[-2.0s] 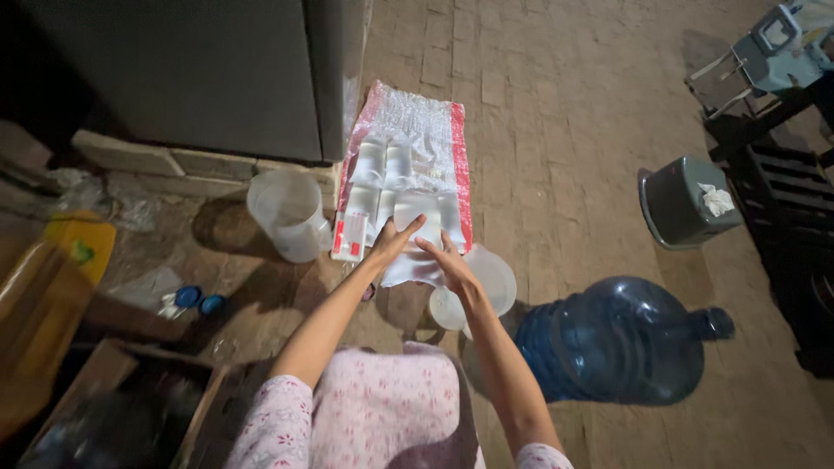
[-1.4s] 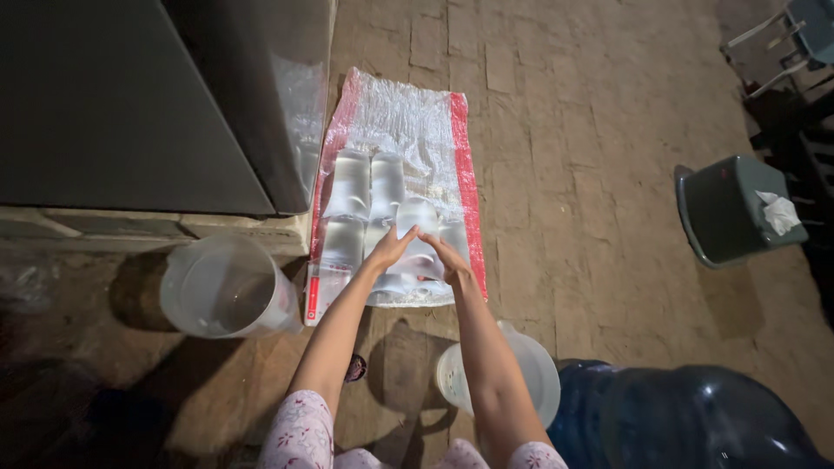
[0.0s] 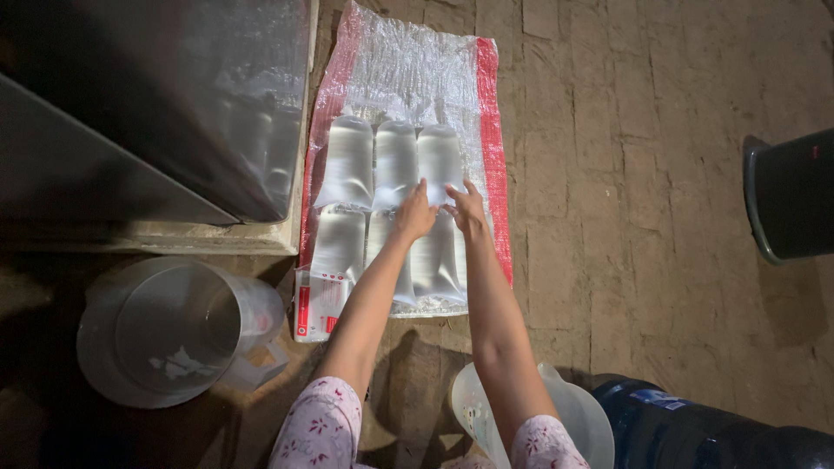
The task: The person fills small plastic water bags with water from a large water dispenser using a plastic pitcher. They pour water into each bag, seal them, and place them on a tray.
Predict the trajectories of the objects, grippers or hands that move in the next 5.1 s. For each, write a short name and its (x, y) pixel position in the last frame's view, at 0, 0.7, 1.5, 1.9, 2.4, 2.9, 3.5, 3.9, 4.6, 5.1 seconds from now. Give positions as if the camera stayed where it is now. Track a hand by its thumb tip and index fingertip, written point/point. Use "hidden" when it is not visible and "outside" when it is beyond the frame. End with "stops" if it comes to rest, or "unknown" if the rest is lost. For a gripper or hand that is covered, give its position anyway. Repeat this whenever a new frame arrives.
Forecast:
red-labelled packet of plastic bags: (319, 306) (321, 302) (347, 295) (365, 345) (391, 424) (404, 436) (398, 384) (379, 362) (347, 309) (336, 277)
clear plastic bag: hidden hidden hidden hidden hidden hidden (430, 315) (446, 280) (377, 330) (366, 311)
left hand: (438, 206)/(421, 176) (367, 250)/(369, 252) (343, 266)/(334, 260) (358, 284)/(350, 280) (392, 347)/(389, 313) (405, 367)/(406, 336) (394, 339)/(392, 317) (377, 326)/(371, 309) (335, 286)/(327, 266) (344, 289)/(339, 277)
right hand: (447, 186)/(462, 176) (385, 236)/(390, 224) (368, 267)/(365, 252) (390, 269)/(386, 270) (417, 329)/(416, 319) (433, 317)/(435, 313) (459, 287)/(456, 289) (522, 265)/(520, 263) (380, 291)/(377, 290) (348, 279)/(358, 249)

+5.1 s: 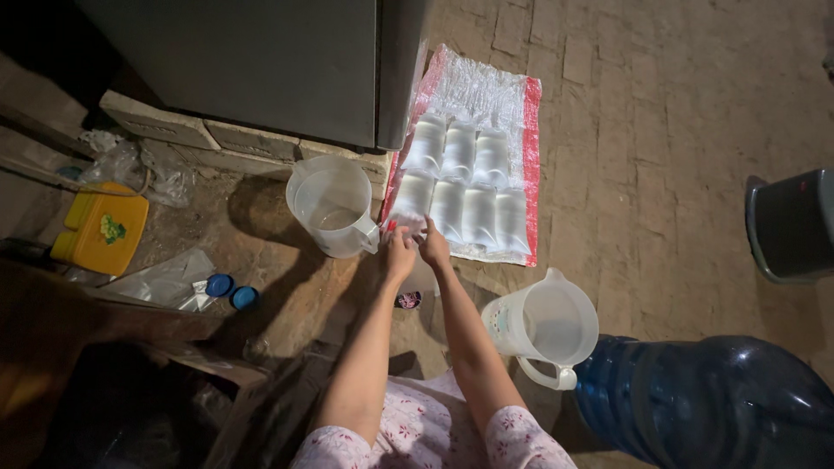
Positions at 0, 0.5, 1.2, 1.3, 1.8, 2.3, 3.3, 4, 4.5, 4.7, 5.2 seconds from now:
clear plastic bag: (418, 270) (427, 234) (432, 232) (427, 239) (402, 274) stops
translucent pitcher with floral print: (542, 323) (542, 323) (542, 323) (542, 323) (554, 337) (558, 324) (647, 324) (471, 316) (377, 315) (367, 312) (366, 301)
large blue water jug: (710, 404) (710, 404) (710, 404) (710, 404) (710, 404) (736, 418) (722, 413) (626, 373) (570, 353) (563, 352) (559, 341)
left hand: (409, 236)/(406, 226) (410, 239)/(402, 222) (423, 246)/(407, 226) (427, 247)/(413, 227) (521, 316)/(497, 283) (538, 335)/(507, 306) (579, 306)/(582, 263) (441, 308)/(435, 262) (382, 315)/(379, 273) (380, 321)/(371, 276) (396, 309)/(383, 267)
right hand: (411, 232)/(423, 209) (437, 213)/(441, 205) (439, 216)/(453, 214) (439, 216)/(459, 211) (533, 282)/(542, 276) (667, 359)/(712, 364) (735, 376)/(794, 370) (542, 332)/(567, 299) (441, 328)/(440, 293) (435, 320)/(429, 294) (435, 312)/(429, 294)

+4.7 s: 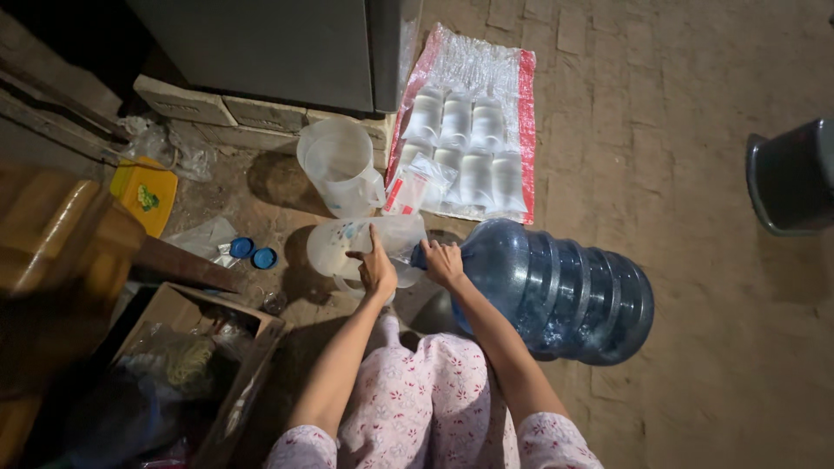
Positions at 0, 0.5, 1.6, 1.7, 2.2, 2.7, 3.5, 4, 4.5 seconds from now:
translucent pitcher with floral print: (364, 249) (364, 244) (364, 240) (364, 240) (365, 239) (365, 239) (402, 250) (533, 234) (645, 260)
large blue water jug: (550, 292) (549, 284) (547, 279) (548, 278) (546, 275) (544, 278) (564, 287) (624, 293) (688, 334)
left hand: (379, 264)/(369, 224) (394, 256)/(381, 218) (402, 253)/(381, 215) (403, 252)/(382, 214) (402, 252)/(382, 215) (395, 250)/(383, 214) (403, 250)/(387, 216) (499, 242)/(489, 205) (595, 261)/(591, 219)
right hand: (431, 268)/(424, 244) (433, 262)/(426, 246) (433, 260)/(427, 241) (433, 259)/(427, 241) (434, 257)/(426, 239) (432, 258)/(427, 239) (463, 258)/(463, 232) (581, 246)/(617, 211) (717, 303)/(755, 288)

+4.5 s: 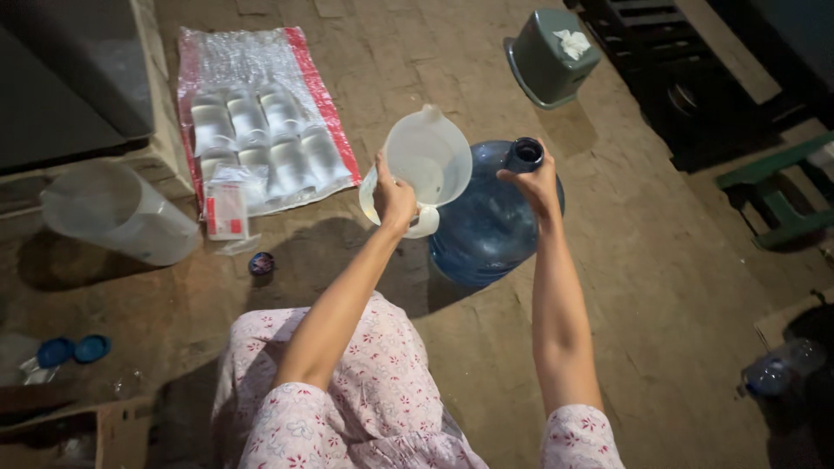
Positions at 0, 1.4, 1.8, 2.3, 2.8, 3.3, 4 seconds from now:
clear plastic bag: (238, 245) (238, 245) (238, 245) (253, 215) (238, 222) (227, 225) (250, 245)
translucent pitcher with floral print: (420, 167) (370, 204) (361, 208) stops
left hand: (399, 187)/(379, 152) (368, 233)/(338, 211) (357, 230)/(342, 220) (254, 234)/(240, 225) (251, 228)/(245, 226) (239, 182)/(236, 194) (205, 198)/(206, 209)
right hand: (500, 176)/(517, 152) (409, 220)/(406, 216) (389, 211)/(406, 192) (280, 212)/(277, 202) (246, 206)/(251, 200) (245, 197)/(246, 188) (307, 217)/(307, 213)

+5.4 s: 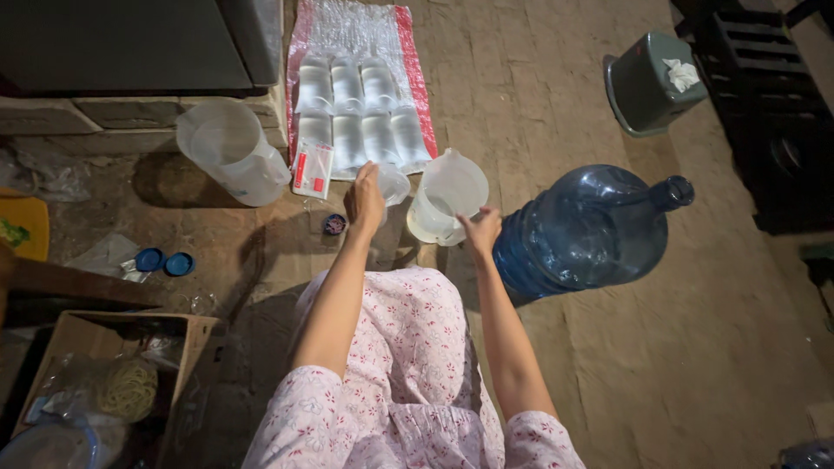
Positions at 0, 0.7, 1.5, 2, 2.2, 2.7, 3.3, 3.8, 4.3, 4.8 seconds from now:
clear plastic bag: (391, 186) (406, 201) (391, 191) (380, 195) (386, 197) (389, 194) (394, 209) (394, 214) stops
translucent pitcher with floral print: (448, 197) (441, 192) (451, 184) (453, 197) (458, 201) (462, 205) (469, 212) (472, 213) stops
left hand: (370, 186)/(376, 167) (391, 188)/(398, 184) (369, 191)/(379, 188) (370, 187)/(375, 177) (375, 186)/(379, 191) (386, 198)/(390, 174) (394, 215)/(401, 185) (402, 216)/(403, 188) (404, 215)/(402, 187) (397, 216)/(402, 187)
right hand: (453, 212)/(483, 209) (458, 194)/(456, 207) (489, 163)/(495, 174) (475, 168)/(490, 177) (475, 176)/(486, 177) (474, 182)/(489, 182) (469, 187)/(488, 187) (465, 189)/(489, 188) (462, 187)/(486, 183) (461, 186)/(486, 181)

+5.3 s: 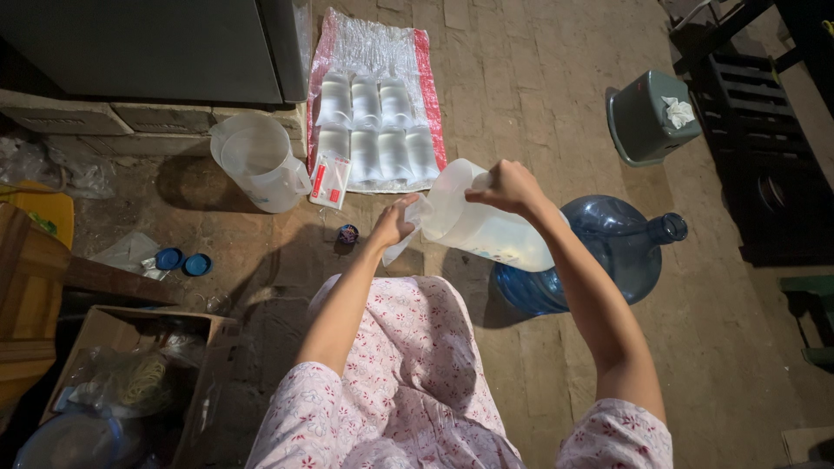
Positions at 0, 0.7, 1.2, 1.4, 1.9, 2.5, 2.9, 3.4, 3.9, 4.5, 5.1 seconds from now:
clear plastic bag: (405, 228) (404, 231) (404, 232) (404, 232) (401, 231) (402, 229) (401, 228) (403, 212) (402, 214) (393, 203) (384, 277)
translucent pitcher with floral print: (486, 219) (491, 213) (491, 212) (490, 212) (475, 215) (476, 212) (475, 216) (464, 211) (446, 212) (451, 241) (451, 241)
left hand: (414, 224)/(414, 197) (409, 222)/(415, 194) (410, 222)/(414, 193) (409, 222)/(414, 195) (407, 219)/(410, 191) (414, 217)/(412, 191) (407, 215)/(409, 189) (403, 208)/(401, 183) (404, 208)/(404, 181) (400, 185)/(419, 153) (375, 260)/(407, 253)
right hand: (469, 198)/(493, 191) (466, 193)/(492, 187) (465, 193)/(493, 186) (467, 193)/(493, 186) (469, 192)/(491, 189) (467, 191)/(489, 187) (483, 192)/(499, 197) (494, 208)/(491, 214) (443, 232)/(438, 241) (414, 161)/(420, 152) (417, 252)/(418, 250)

